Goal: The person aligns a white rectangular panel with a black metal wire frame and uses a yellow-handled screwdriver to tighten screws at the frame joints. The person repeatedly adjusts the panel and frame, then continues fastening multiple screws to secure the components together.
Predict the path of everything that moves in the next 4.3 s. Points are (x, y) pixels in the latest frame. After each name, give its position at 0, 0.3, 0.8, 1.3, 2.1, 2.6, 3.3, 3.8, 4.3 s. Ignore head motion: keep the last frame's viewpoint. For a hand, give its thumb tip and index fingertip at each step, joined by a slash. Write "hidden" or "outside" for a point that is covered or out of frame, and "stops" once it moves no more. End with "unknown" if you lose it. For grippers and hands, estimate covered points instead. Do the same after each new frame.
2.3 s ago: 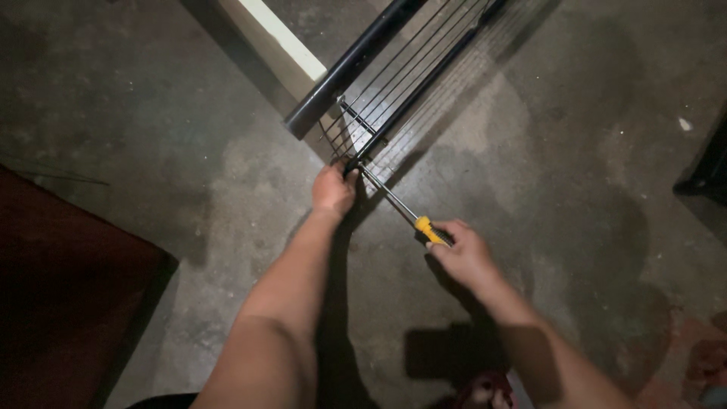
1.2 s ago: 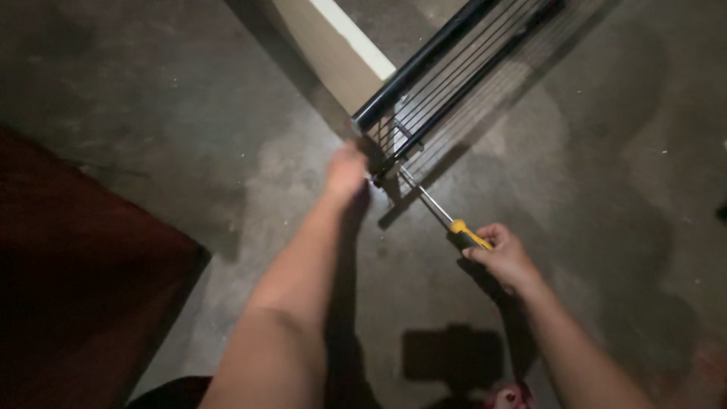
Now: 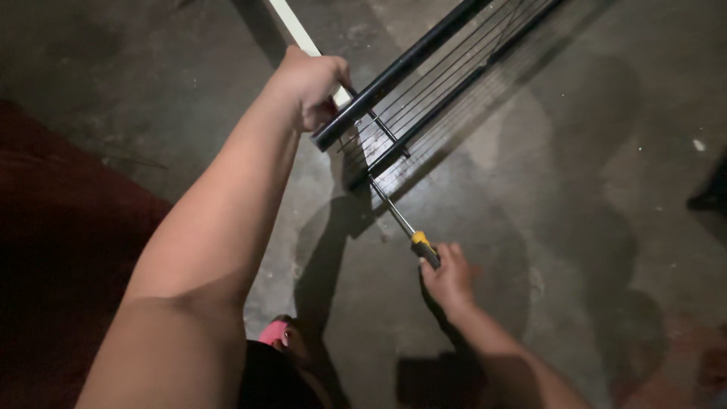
yellow-handled screwdriver: (408, 226) (404, 229) (405, 227) (407, 232) (411, 231) (408, 229) (395, 235) (406, 232) (410, 232)
white rectangular panel: (304, 52) (292, 53) (306, 53) (313, 56) (297, 47) (313, 75) (313, 75) (308, 73) (301, 69)
left hand: (345, 74)/(328, 71) (332, 80)/(325, 73) (340, 51)/(288, 30) (332, 31)/(327, 42) (332, 50)/(321, 57) (335, 47)/(315, 31) (332, 57)/(337, 70) (332, 59)/(334, 71) (325, 59)/(326, 68)
right hand: (423, 261)/(433, 251) (421, 260)/(430, 247) (417, 261)/(428, 253) (418, 264)/(429, 254) (423, 258)/(434, 250) (421, 255)/(433, 245) (402, 269)/(411, 256) (419, 259)/(427, 246) (422, 254)/(425, 248)

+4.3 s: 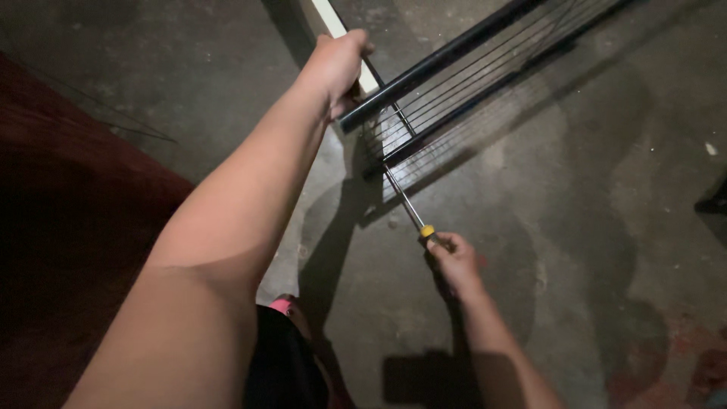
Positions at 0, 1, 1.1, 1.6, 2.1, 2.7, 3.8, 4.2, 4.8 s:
black metal wire frame: (477, 70) (486, 65) (487, 65) (482, 69) (481, 67) (482, 59) (492, 59) (482, 72) (482, 72)
left hand: (366, 38)/(362, 48) (367, 36)/(365, 53) (368, 35)/(368, 51) (365, 32)/(366, 48) (365, 32)/(370, 48) (371, 33)/(372, 49) (393, 57)/(392, 64) (387, 56)/(388, 63) (386, 56)/(389, 64)
right hand: (430, 243)/(433, 238) (434, 252)/(448, 242) (429, 252)/(442, 246) (437, 239)/(443, 236) (428, 247)/(438, 243) (429, 249)/(431, 246) (437, 252)/(451, 244) (431, 253)/(438, 248) (432, 255)/(438, 248)

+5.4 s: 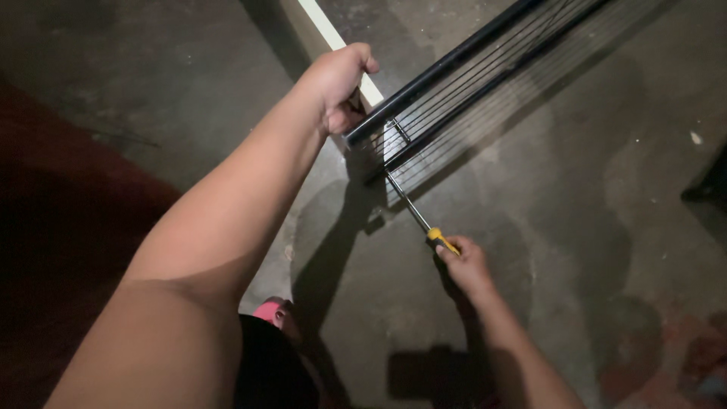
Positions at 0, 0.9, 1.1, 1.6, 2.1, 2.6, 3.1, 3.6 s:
left hand: (375, 62)/(377, 70) (368, 45)/(347, 58) (366, 55)/(358, 57) (362, 59)/(358, 64) (361, 59)/(357, 63) (361, 61)/(349, 61) (362, 64)/(351, 66) (365, 62)/(352, 70)

